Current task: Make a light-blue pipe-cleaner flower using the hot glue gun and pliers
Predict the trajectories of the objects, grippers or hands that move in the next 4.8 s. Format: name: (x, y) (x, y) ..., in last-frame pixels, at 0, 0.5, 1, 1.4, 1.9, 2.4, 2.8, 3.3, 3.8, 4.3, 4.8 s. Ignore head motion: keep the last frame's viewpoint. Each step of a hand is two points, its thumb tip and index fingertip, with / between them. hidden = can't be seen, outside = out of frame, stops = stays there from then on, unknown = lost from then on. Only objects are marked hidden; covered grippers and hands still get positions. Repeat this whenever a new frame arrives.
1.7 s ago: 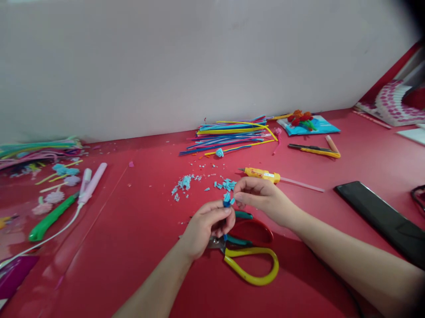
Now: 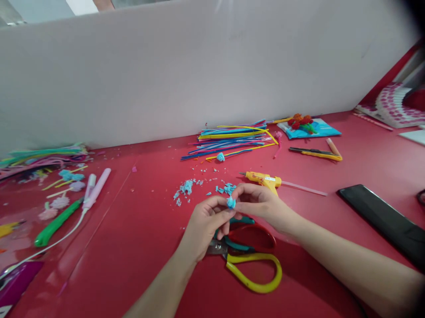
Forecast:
left hand: (236, 209)/(235, 209) (226, 209)/(231, 212) (227, 210)/(232, 212) stops
right hand: (232, 207)/(234, 203) (237, 201)/(238, 198) (238, 201)/(240, 202) (237, 199)/(240, 203) (236, 199)/(240, 203) (239, 198)/(240, 201) (238, 201)/(241, 204) stops

